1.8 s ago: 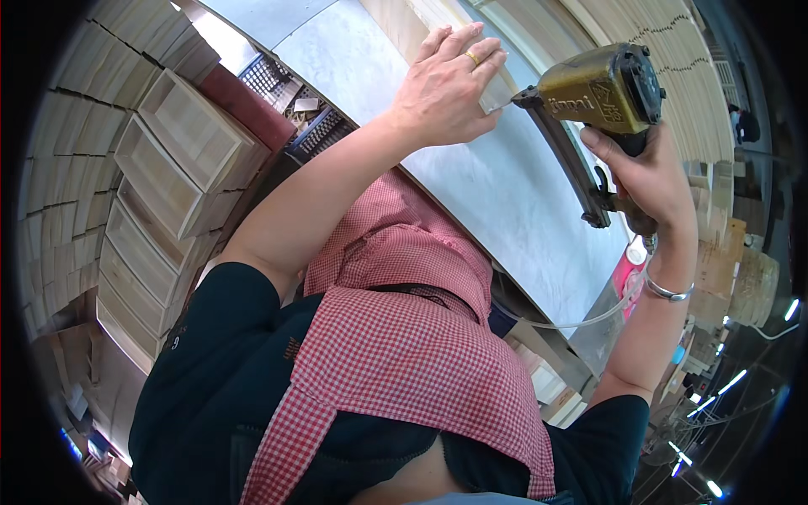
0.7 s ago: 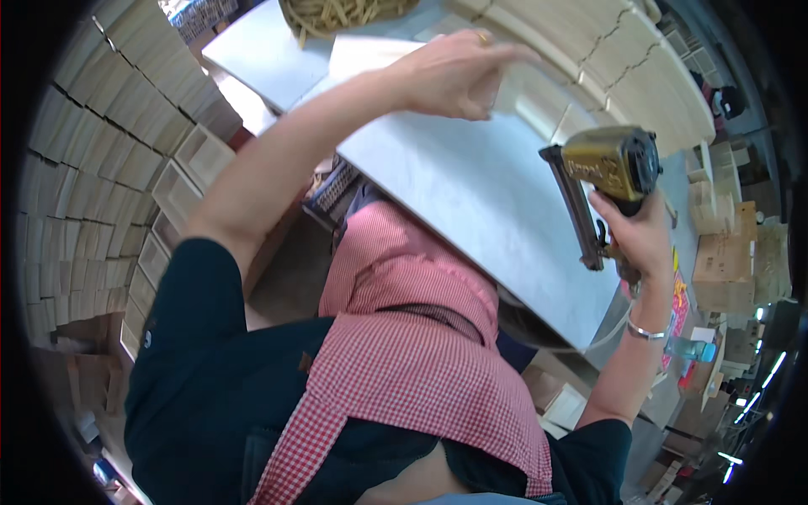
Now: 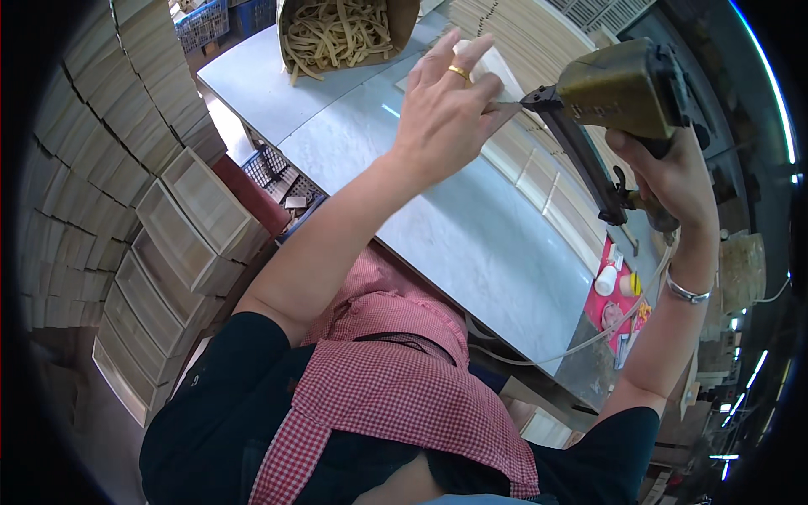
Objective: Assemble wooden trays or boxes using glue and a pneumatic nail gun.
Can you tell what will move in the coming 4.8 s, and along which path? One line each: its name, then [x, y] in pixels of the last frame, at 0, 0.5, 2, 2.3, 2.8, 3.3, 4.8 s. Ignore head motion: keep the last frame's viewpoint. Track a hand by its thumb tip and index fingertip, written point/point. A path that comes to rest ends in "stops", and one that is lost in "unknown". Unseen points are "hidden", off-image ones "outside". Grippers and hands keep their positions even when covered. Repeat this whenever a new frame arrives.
pneumatic nail gun: [612, 104] [621, 88] [634, 83] [646, 238] [595, 341] hidden [594, 351]
wooden box with base: [486, 88] [465, 120] [466, 119] [463, 120] [469, 103] [418, 150] [358, 131]
left hand: [494, 101]/[503, 76] [502, 105]/[512, 85] [498, 106]/[516, 80] [492, 111]/[515, 74] [466, 131]/[456, 113] [406, 84]/[400, 93] [389, 204]/[397, 169]
right hand: [607, 137]/[625, 118] [613, 124]/[633, 120] [608, 111]/[624, 80] [635, 260]/[649, 244] [586, 362]/[602, 349] [586, 325]/[596, 318] [392, 184]/[388, 188]

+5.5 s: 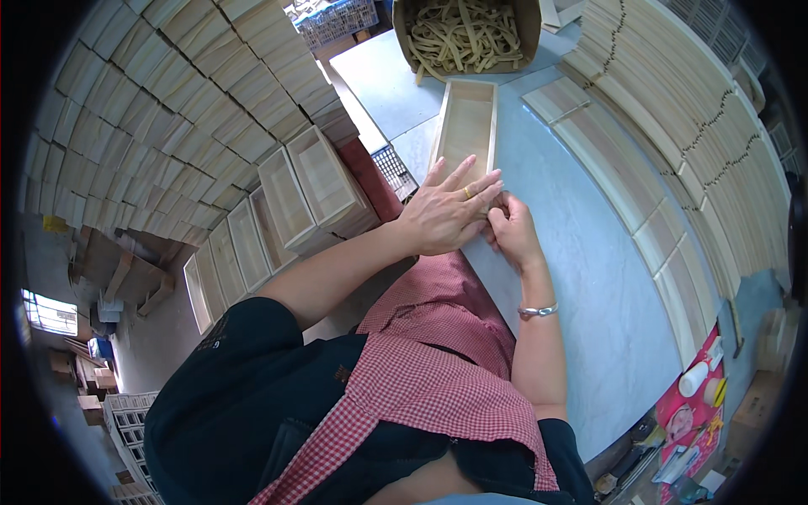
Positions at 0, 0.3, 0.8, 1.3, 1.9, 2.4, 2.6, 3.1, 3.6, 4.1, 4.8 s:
wooden box with base: [466, 141] [461, 148] [460, 139] [478, 163] [425, 148] [423, 158] [428, 158] [235, 202] [235, 228] [259, 210] [259, 210]
foldable wooden frame strip: [612, 199] [612, 199] [612, 199] [612, 199] [612, 199] [612, 199] [612, 199] [612, 199] [612, 199] [612, 199] [629, 214]
left hand: [480, 223]/[496, 185] [446, 174]/[444, 157] [431, 216]/[424, 169] [435, 228]/[426, 176] [423, 205]/[432, 181] [432, 205]/[441, 188] [427, 208]/[434, 188] [286, 226]/[288, 218] [265, 240]/[264, 234] [276, 247]/[274, 247] [291, 238]/[290, 222]
right hand: [490, 212]/[484, 212] [489, 201]/[490, 201] [478, 224]/[488, 193] [483, 236]/[492, 207] [451, 253]/[478, 225] [445, 263]/[474, 235] [445, 264]/[474, 236] [422, 269]/[436, 235] [426, 270]/[438, 242] [436, 269]/[445, 247] [672, 317]/[686, 305]

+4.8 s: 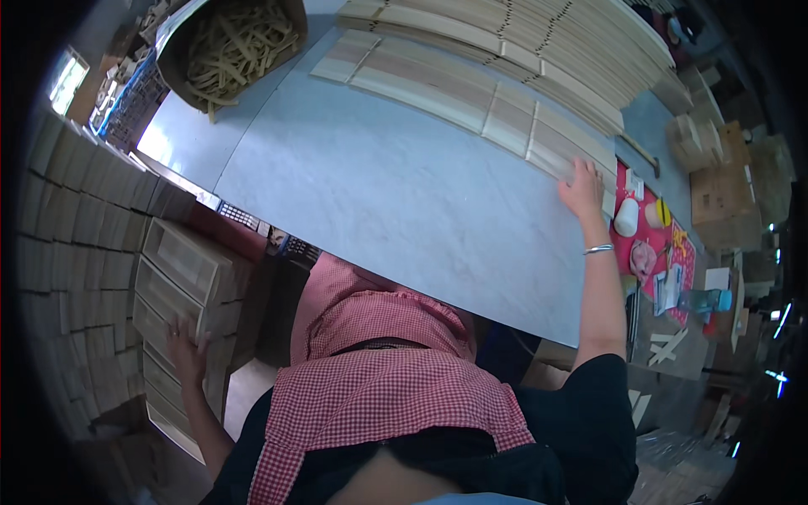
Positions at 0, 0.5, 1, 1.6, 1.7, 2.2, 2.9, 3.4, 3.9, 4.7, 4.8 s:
foldable wooden frame strip: [467, 116] [435, 121] [448, 145] [400, 168] [400, 176] [404, 179] [401, 174] stops
left hand: [198, 337]/[188, 323] [286, 165]/[293, 118] [293, 107]/[309, 90] [314, 169]/[329, 144] [326, 167]/[338, 143] [337, 167]/[340, 147] [339, 215]/[327, 146] [334, 215]/[331, 147] [339, 211]/[335, 146] stops
right hand: [566, 179]/[573, 161] [564, 212]/[565, 195] [596, 249]/[600, 237] [426, 217]/[429, 209] [406, 209]/[414, 202] [406, 205]/[416, 196] [390, 208]/[394, 194] [327, 202]/[353, 201] [345, 214]/[333, 205] [341, 206]/[344, 193] [340, 208]/[343, 194]

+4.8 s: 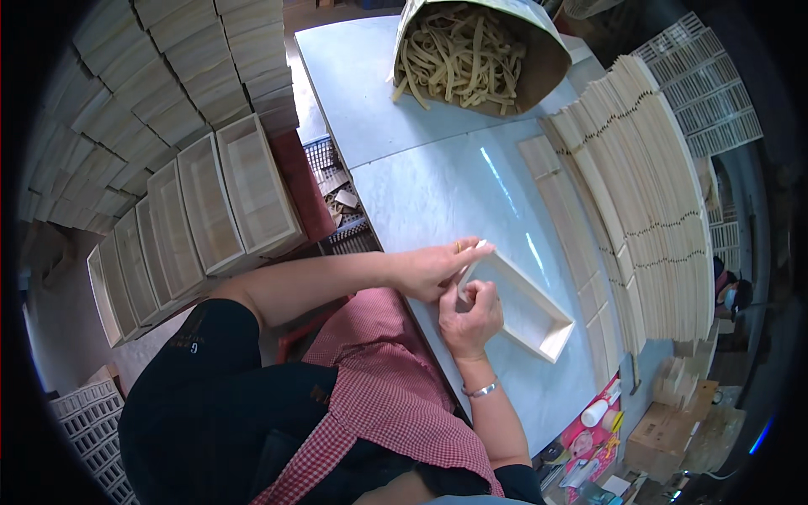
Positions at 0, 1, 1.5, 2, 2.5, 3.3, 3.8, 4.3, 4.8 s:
foldable wooden frame strip: [518, 303] [499, 302] [499, 297] [498, 288] [502, 290] [508, 297] [500, 295] [497, 297] [506, 309]
tan rubber band: hidden [530, 111] [550, 180] [490, 211] [481, 219] [483, 258] [499, 299] [482, 323] [489, 327]
tan rubber band: hidden [517, 127] [527, 208] [531, 233] stops
left hand: [443, 288]/[491, 248] [453, 297]/[491, 257] [439, 292]/[487, 245] [437, 286]/[480, 229] [435, 287]/[479, 226] [438, 288]/[471, 238] [430, 289]/[466, 238] [425, 291]/[464, 238] [433, 299]/[477, 241]
right hand: [454, 291]/[467, 285] [503, 121]/[505, 128] [541, 199]/[544, 201] [506, 226]/[509, 228] [493, 236]/[490, 233] [443, 311]/[452, 308] [526, 365]/[526, 359] [558, 343]/[570, 319] [555, 366]/[570, 357]

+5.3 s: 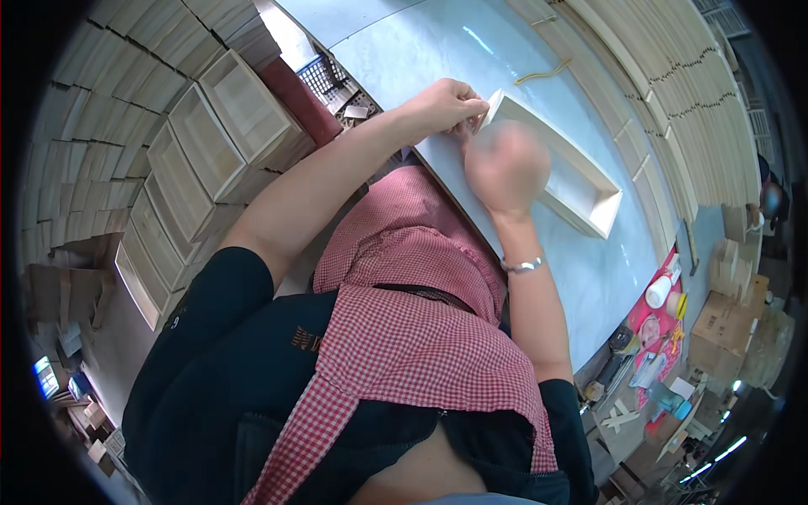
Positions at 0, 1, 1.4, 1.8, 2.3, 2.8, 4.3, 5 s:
foldable wooden frame strip: [555, 170] [547, 167] [541, 163] [549, 175] stops
tan rubber band: [564, 213] [562, 217] [518, 186] [532, 195] [530, 193] [528, 202] stops
white glue bottle with red nozzle: [659, 290] [659, 290] [659, 290] [659, 290] [659, 290] [659, 290] [673, 293] [569, 206]
left hand: [480, 115]/[480, 112] [468, 132]/[467, 119] [462, 134]/[461, 123] [473, 111]/[464, 114] [458, 96]/[455, 102] [457, 94]/[455, 101] [436, 129]/[441, 127] [430, 127]/[431, 122]
right hand: [471, 143]/[498, 144] [490, 161]/[478, 144] [591, 216]/[606, 200] [627, 251]/[612, 231] [615, 244]/[592, 249] [617, 248]/[593, 252] [675, 288]/[674, 301] [575, 213]/[592, 199]

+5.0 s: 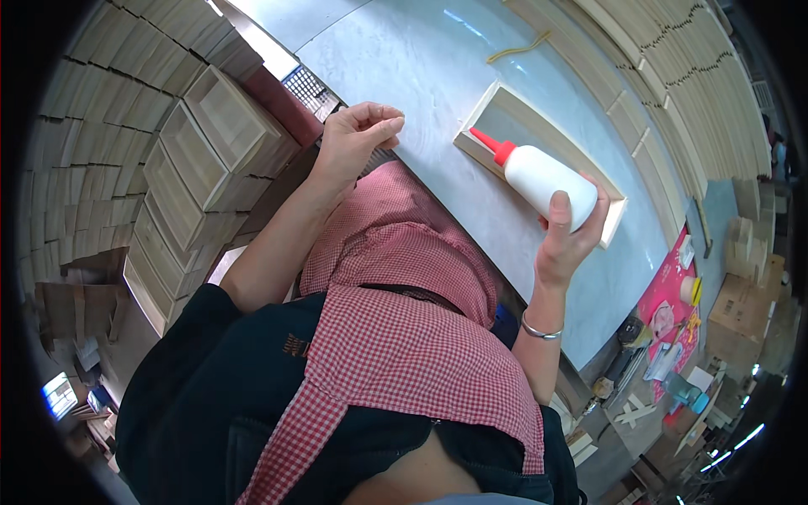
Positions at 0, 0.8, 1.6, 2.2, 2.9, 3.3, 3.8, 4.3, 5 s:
white glue bottle with red nozzle: [547, 183] [559, 133] [623, 204] [652, 258] [638, 302] [568, 228] [557, 220] [613, 288] [636, 309]
left hand: [397, 115]/[399, 110] [359, 106]/[367, 103] [314, 141]/[323, 148] [311, 146]/[321, 155] [314, 151]/[322, 161] [327, 158]/[332, 177] [325, 176]/[326, 186] [326, 172]/[329, 180] [321, 165]/[322, 177]
right hand: [560, 192]/[582, 176] [553, 138]/[595, 132] [614, 203]/[647, 207] [645, 254]/[670, 263] [634, 305]/[656, 307] [568, 239]/[599, 228] [550, 224]/[588, 212] [606, 289]/[636, 292] [635, 314]/[649, 320]

